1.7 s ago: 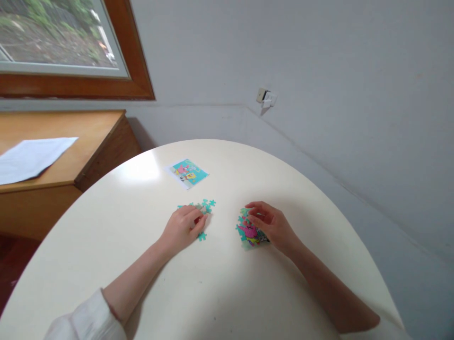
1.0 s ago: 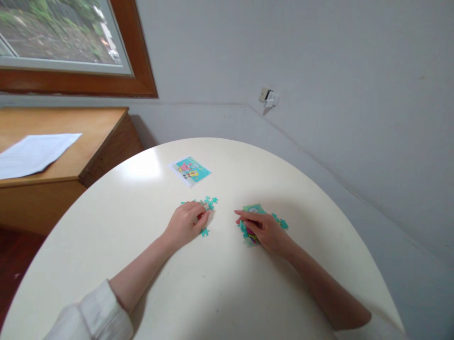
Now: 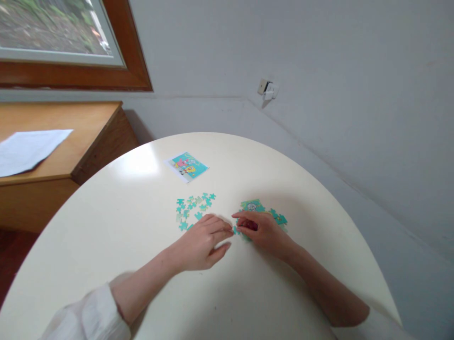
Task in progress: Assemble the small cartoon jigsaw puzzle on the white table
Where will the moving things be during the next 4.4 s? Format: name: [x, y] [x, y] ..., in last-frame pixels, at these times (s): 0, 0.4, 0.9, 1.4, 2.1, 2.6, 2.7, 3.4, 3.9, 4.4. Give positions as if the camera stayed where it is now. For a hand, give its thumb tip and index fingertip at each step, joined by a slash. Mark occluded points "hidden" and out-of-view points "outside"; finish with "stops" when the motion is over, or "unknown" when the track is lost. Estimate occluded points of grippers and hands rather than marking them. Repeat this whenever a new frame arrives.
left hand: [229, 245]/[237, 239] [229, 252]/[237, 238] [229, 253]/[238, 239] [230, 254]/[239, 238] [229, 256]/[240, 239] [230, 256]/[240, 238] [230, 254]/[240, 237] [224, 231]/[232, 223] [207, 210]/[207, 216] [199, 204]/[194, 191]
right hand: [238, 227]/[229, 220] [242, 221]/[238, 218] [243, 228]/[238, 222] [241, 227]/[238, 223] [242, 224]/[238, 222] [241, 226]/[238, 222] [242, 226]/[238, 222] [244, 218]/[241, 197] [231, 229]/[227, 209] [210, 268]/[198, 239]

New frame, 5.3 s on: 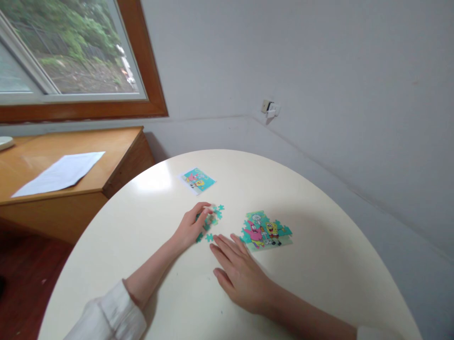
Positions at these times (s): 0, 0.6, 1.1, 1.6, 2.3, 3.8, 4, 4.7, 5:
light green jigsaw piece: hidden hidden hidden hidden [205, 214] [229, 223] [226, 222] [227, 223] [234, 231]
left hand: [208, 209]/[212, 207] [216, 223]/[217, 216] [214, 224]/[214, 218] [213, 223]/[211, 218] [213, 224]/[210, 218] [226, 222]/[225, 219] [224, 222]/[224, 218] [225, 221]/[223, 222] [229, 227]/[228, 229]
right hand: [217, 270]/[209, 249] [217, 269]/[209, 251] [215, 270]/[211, 255] [219, 270]/[215, 256] [228, 255]/[220, 241] [236, 244]/[226, 228] [234, 246]/[226, 239] [233, 250]/[227, 252] [237, 238]/[230, 224]

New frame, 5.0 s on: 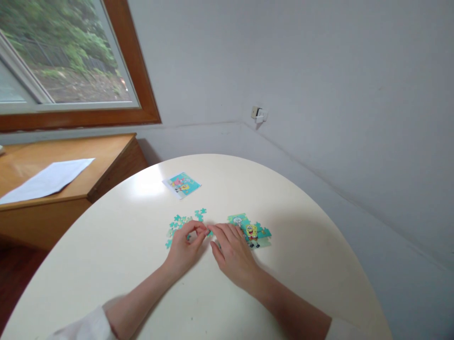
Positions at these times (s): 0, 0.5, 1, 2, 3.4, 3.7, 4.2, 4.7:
left hand: [206, 230]/[206, 232] [204, 231]/[207, 233] [209, 235]/[210, 234] [177, 220]/[182, 215] [181, 221]/[182, 220] [181, 221]/[182, 221] [180, 221]/[183, 220] [182, 222]/[187, 221]
right hand: [215, 241]/[207, 227] [218, 242]/[210, 226] [218, 242]/[211, 228] [218, 242]/[210, 228] [217, 241]/[210, 227] [217, 241]/[210, 227] [230, 227]/[230, 215] [235, 226]/[233, 215]

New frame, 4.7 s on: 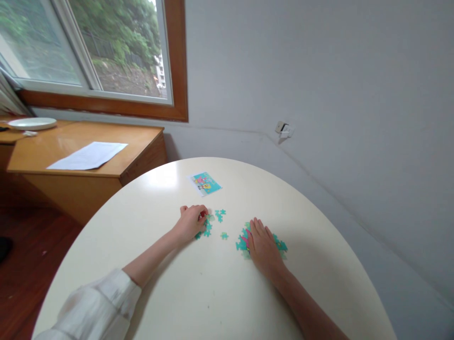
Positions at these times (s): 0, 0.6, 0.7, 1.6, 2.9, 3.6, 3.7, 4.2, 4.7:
left hand: [203, 218]/[207, 218] [213, 229]/[221, 231] [216, 234]/[224, 237] [224, 243]/[227, 244] [223, 236]/[228, 241] [224, 237]/[227, 242] [223, 237]/[226, 243] [222, 232]/[226, 236] [221, 238]/[226, 244]
right hand: [251, 233]/[249, 222] [243, 238]/[240, 225] [242, 239]/[238, 226] [237, 246]/[232, 232] stops

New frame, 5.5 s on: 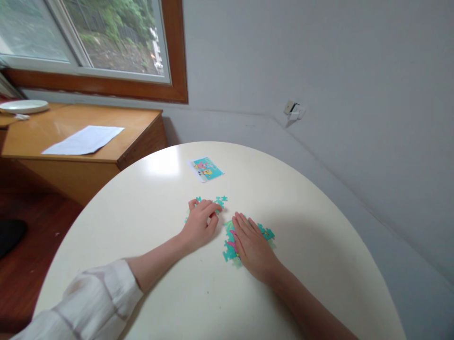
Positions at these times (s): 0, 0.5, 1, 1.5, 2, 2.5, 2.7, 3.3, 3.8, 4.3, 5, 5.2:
green jigsaw piece: hidden hidden [218, 214] [220, 215] [222, 218] [225, 223] stops
left hand: [213, 214]/[222, 214] [212, 211]/[218, 209] [215, 217]/[218, 214] [215, 217]/[217, 217] [218, 217]/[222, 220] [223, 223]/[228, 224] [223, 224]/[227, 225] [223, 223]/[227, 227] [224, 223]/[227, 227] [224, 223]/[227, 227] [218, 219]/[224, 222] [217, 221]/[222, 227]

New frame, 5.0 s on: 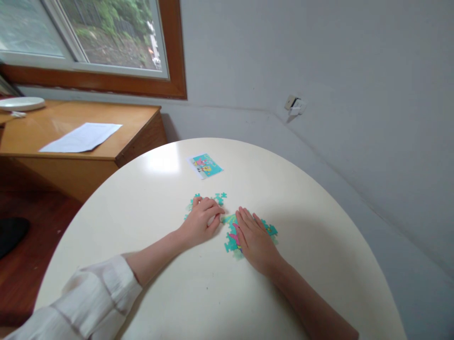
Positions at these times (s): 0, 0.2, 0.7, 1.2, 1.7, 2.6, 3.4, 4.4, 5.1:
pale teal jigsaw piece: hidden hidden hidden hidden hidden [193, 208] [193, 208] [212, 206] [220, 222]
left hand: [218, 215]/[224, 218] [217, 218]/[223, 223] [218, 217]/[225, 221] [212, 212]/[220, 213] [197, 198]/[200, 201] [194, 212]/[197, 208] [194, 214]/[195, 207] [209, 210]/[212, 207] [224, 227]/[223, 222]

